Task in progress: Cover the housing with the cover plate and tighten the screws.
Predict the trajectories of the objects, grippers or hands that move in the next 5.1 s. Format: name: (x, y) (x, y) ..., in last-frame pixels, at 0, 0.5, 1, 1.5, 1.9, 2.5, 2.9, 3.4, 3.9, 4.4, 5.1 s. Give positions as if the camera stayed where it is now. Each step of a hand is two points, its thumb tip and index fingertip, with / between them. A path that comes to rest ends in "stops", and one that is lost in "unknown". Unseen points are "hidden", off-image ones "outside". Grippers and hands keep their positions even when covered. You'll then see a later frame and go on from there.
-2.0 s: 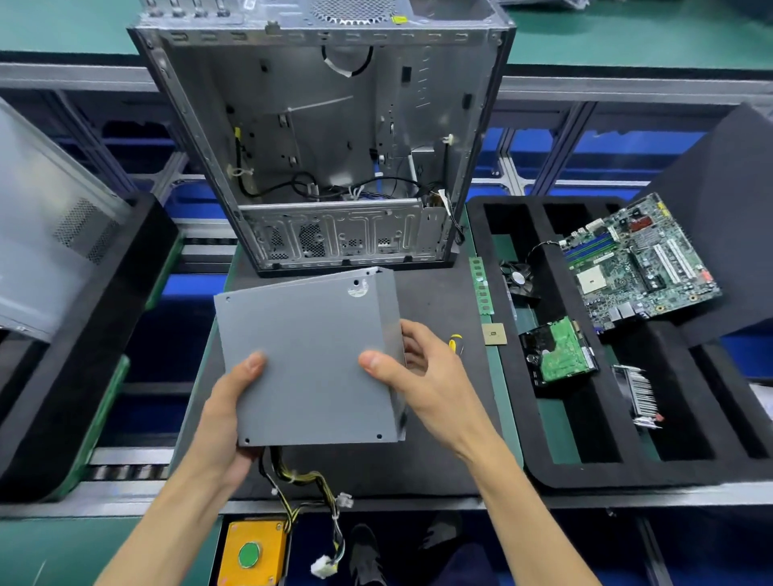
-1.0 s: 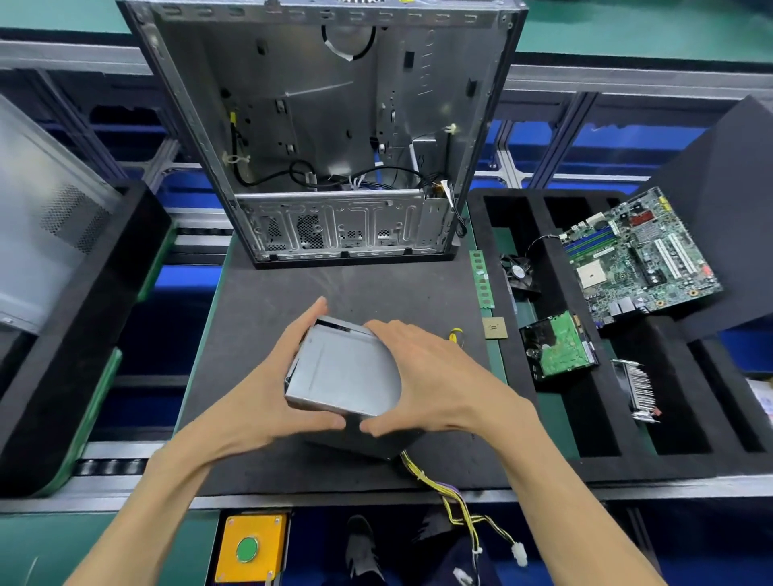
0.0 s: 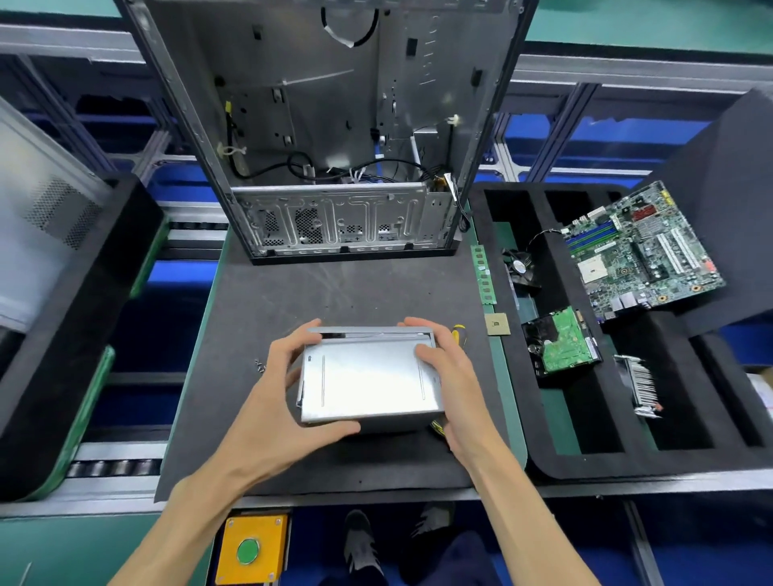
gray metal power supply with cover plate: (368, 379) (375, 378) (379, 378) (380, 377) stops
left hand: (357, 430)/(323, 335) (357, 438)/(342, 342) (362, 431)/(347, 340) (363, 432)/(351, 341) (366, 429)/(352, 334) (365, 431)/(356, 339) (401, 435)/(387, 340) (405, 427)/(395, 324) (413, 423)/(384, 322) (382, 382)/(349, 309) (404, 410)/(380, 341)
right hand: (418, 349)/(402, 325) (425, 328)/(393, 331) (427, 327)/(396, 332) (428, 328)/(398, 332) (429, 326)/(398, 333) (426, 326)/(396, 332) (426, 328)/(397, 331) (431, 325)/(396, 332) (447, 333)/(417, 314) (439, 340)/(420, 309) (436, 332)/(409, 321)

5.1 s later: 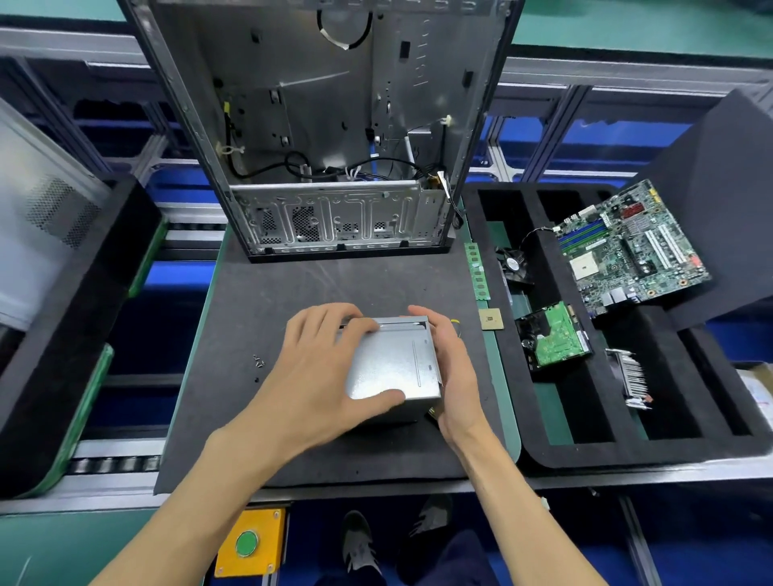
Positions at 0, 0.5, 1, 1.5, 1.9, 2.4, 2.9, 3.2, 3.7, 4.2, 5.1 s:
gray metal power supply with cover plate: (380, 365) (380, 365) (380, 367) (379, 367) (377, 365) (395, 364) (396, 367) (398, 366) (394, 366) (390, 362) (389, 360)
left hand: (398, 397)/(375, 332) (400, 408)/(374, 333) (399, 407)/(373, 333) (400, 409)/(374, 335) (401, 406)/(374, 328) (422, 407)/(389, 335) (420, 405)/(384, 342) (415, 409)/(382, 336) (420, 405)/(388, 331) stops
right hand: (429, 323)/(403, 313) (412, 328)/(398, 318) (412, 327)/(398, 321) (414, 327)/(404, 323) (436, 316)/(401, 324) (436, 317)/(403, 323) (411, 316)/(394, 322) (413, 316)/(393, 322) (417, 311)/(399, 321) (429, 310)/(398, 323) (426, 330)/(409, 310)

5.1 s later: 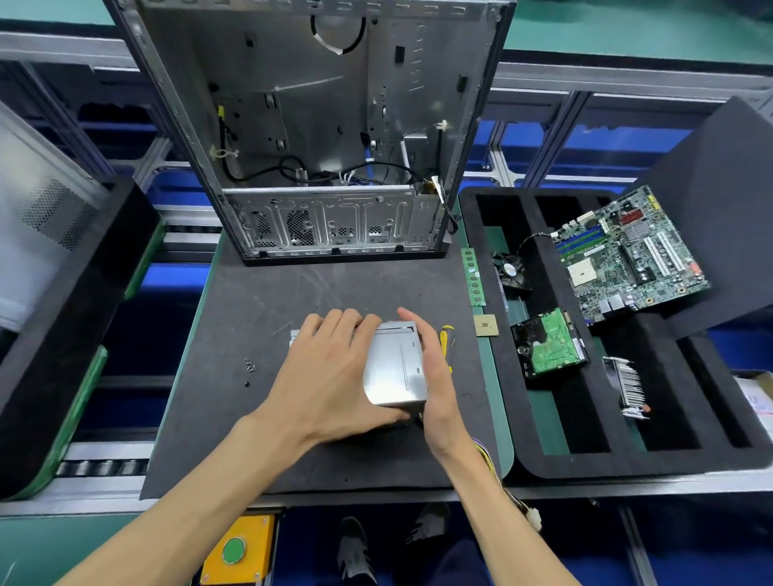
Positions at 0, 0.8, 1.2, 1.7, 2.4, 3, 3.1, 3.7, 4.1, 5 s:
gray metal power supply with cover plate: (378, 367) (351, 376) (354, 375) (357, 375) (360, 368) (364, 374) (367, 376) (363, 377) (361, 378) (381, 378)
left hand: (410, 411)/(371, 335) (322, 435)/(309, 328) (323, 428)/(313, 333) (343, 434)/(332, 311) (352, 420)/(338, 309) (373, 427)/(358, 315) (378, 422)/(371, 330) (360, 441)/(368, 356) (357, 440)/(368, 360) (409, 375)/(397, 337)
right hand: (414, 337)/(400, 316) (360, 414)/(396, 328) (366, 409)/(396, 326) (366, 412)/(402, 322) (361, 396)/(394, 320) (362, 414)/(401, 317) (364, 411)/(404, 316) (405, 328)/(378, 333) stops

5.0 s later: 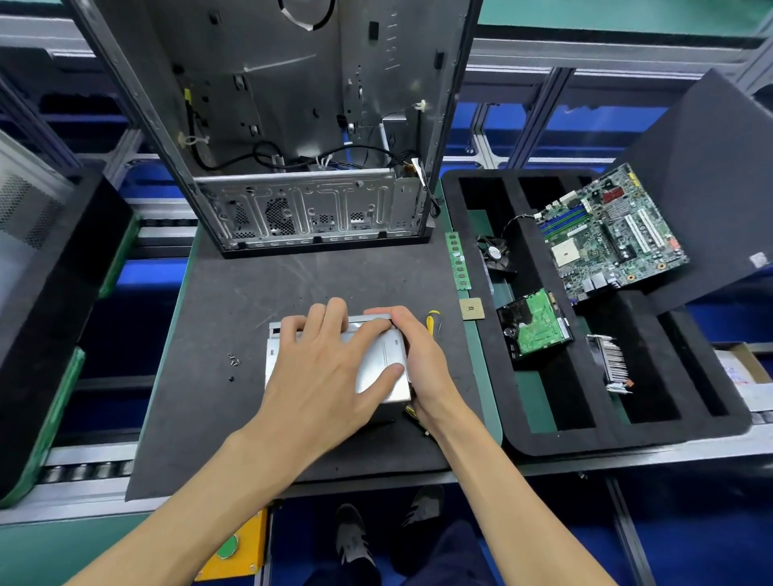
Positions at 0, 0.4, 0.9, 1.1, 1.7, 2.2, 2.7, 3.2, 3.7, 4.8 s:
gray metal power supply with cover plate: (366, 366) (368, 362) (362, 361) (361, 361) (361, 363) (367, 364) (364, 363) (364, 363) (344, 369) (338, 371)
left hand: (393, 361)/(381, 324) (393, 355)/(383, 325) (391, 419)/(365, 329) (392, 416)/(362, 327) (396, 414)/(369, 331) (395, 414)/(365, 328) (392, 408)/(374, 309) (397, 405)/(366, 325) (339, 437)/(319, 302) (304, 431)/(292, 339)
right hand: (387, 311)/(360, 315) (388, 314)/(363, 319) (386, 311)/(361, 318) (387, 311)/(360, 317) (385, 313)/(359, 317) (383, 313)/(359, 319) (383, 315)/(359, 319) (394, 316)/(369, 308) (353, 386)/(381, 303) (353, 398)/(378, 314)

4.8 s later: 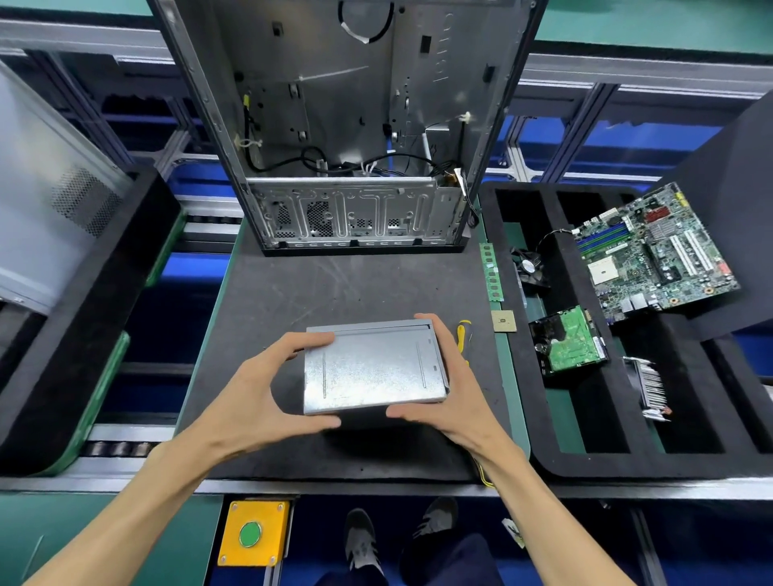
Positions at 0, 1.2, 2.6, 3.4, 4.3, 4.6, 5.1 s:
left hand: (338, 427)/(331, 337) (331, 412)/(332, 330) (333, 347)/(342, 337) (351, 343)/(352, 336) (353, 427)/(356, 324) (332, 422)/(343, 333) (321, 381)/(328, 339)

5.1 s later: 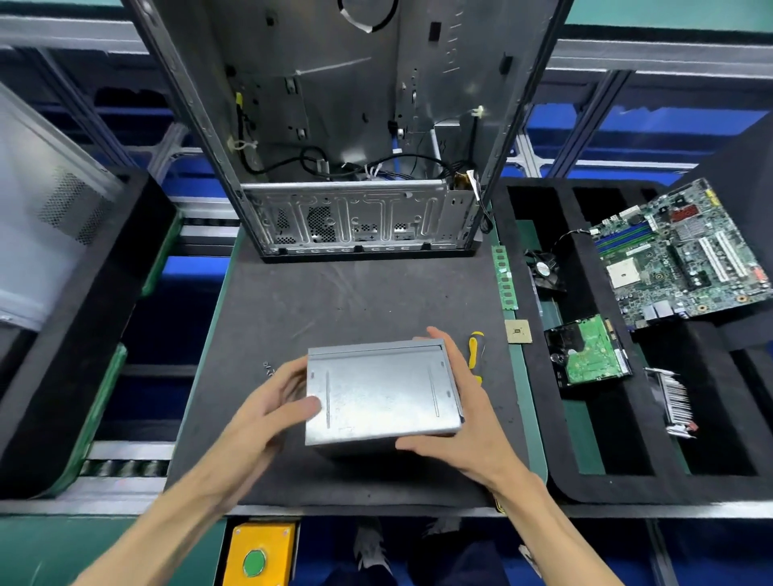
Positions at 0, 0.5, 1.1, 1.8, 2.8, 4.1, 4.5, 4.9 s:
left hand: (326, 417)/(332, 362) (327, 365)/(340, 360) (331, 363)/(344, 364) (336, 364)/(344, 361) (339, 367)/(342, 354) (327, 363)/(340, 363) stops
right hand: (390, 432)/(429, 328) (417, 393)/(430, 333) (414, 378)/(410, 347) (414, 378)/(408, 342) (403, 368)/(406, 351) (414, 362)/(404, 349) (411, 357)/(405, 352) (397, 464)/(418, 338)

